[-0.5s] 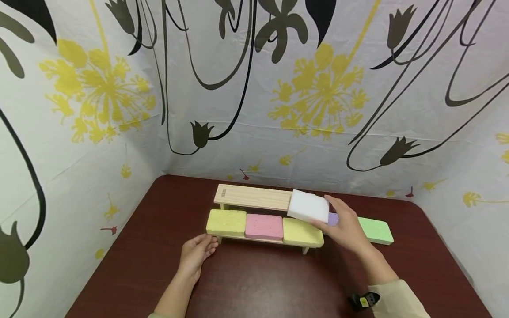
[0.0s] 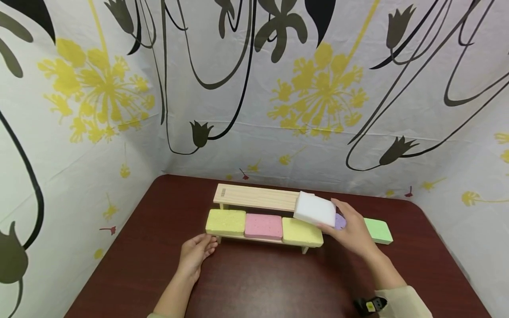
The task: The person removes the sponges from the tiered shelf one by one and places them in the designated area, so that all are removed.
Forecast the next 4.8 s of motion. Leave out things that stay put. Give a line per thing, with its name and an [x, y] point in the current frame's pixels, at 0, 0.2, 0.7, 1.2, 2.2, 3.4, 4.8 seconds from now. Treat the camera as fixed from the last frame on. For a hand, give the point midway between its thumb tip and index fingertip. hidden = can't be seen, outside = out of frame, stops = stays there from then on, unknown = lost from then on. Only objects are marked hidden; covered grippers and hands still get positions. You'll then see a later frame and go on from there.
white sponge: [315, 209] [318, 212] [327, 215] [334, 218] [349, 224] [337, 246] [331, 249]
right hand: [329, 213] [332, 215] [340, 219] [348, 223] [363, 229] [349, 244] [323, 230]

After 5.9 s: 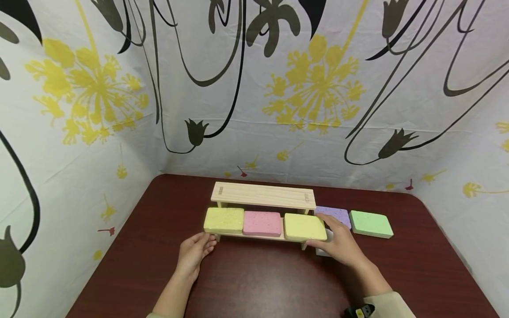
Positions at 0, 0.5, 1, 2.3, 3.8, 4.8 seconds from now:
yellow sponge: [305, 227] [314, 228] [325, 230] [352, 236] [378, 247] [377, 248]
right hand: [315, 227] [324, 229] [335, 231] [363, 237] [390, 247] [366, 231]

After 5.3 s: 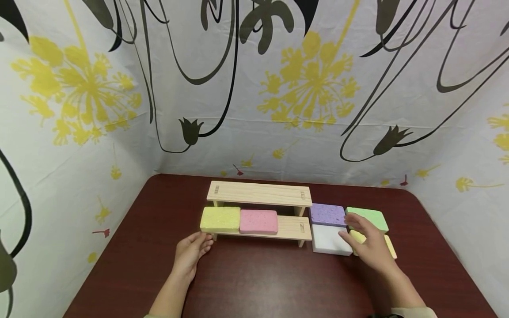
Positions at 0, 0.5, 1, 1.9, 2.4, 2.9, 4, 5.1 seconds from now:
right hand: [348, 224] [335, 222] [323, 222] [304, 224] [295, 225] [287, 223] [273, 221] [279, 224]

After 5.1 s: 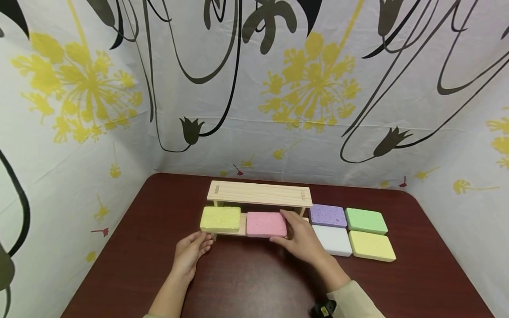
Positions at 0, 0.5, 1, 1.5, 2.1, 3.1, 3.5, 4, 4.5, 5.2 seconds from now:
pink sponge: [266, 224] [274, 227] [283, 230] [294, 234] [307, 238] [330, 251] [335, 259] [334, 267] stops
right hand: [279, 224] [288, 227] [297, 231] [308, 234] [321, 239] [345, 254] [349, 261] [351, 262] [334, 247] [304, 231]

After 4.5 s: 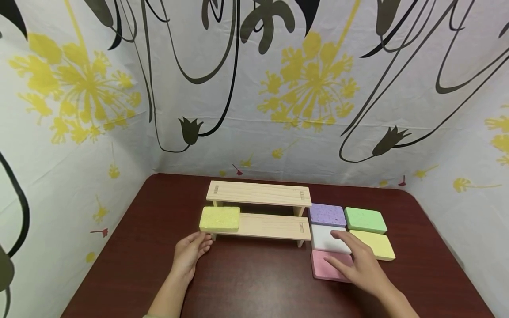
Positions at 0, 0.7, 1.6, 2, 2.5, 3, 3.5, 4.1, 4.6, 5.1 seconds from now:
right hand: [333, 246] [303, 231] [272, 230] [259, 228] [252, 226] [246, 224] [242, 221] [236, 219] [236, 220] [243, 223]

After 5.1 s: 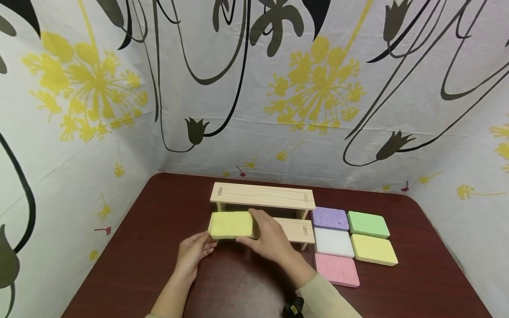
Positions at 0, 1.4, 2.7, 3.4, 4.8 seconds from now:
yellow sponge: [231, 225] [270, 230] [303, 237] [322, 244] [362, 260]
right hand: [247, 224] [287, 233] [318, 240] [338, 247] [378, 262]

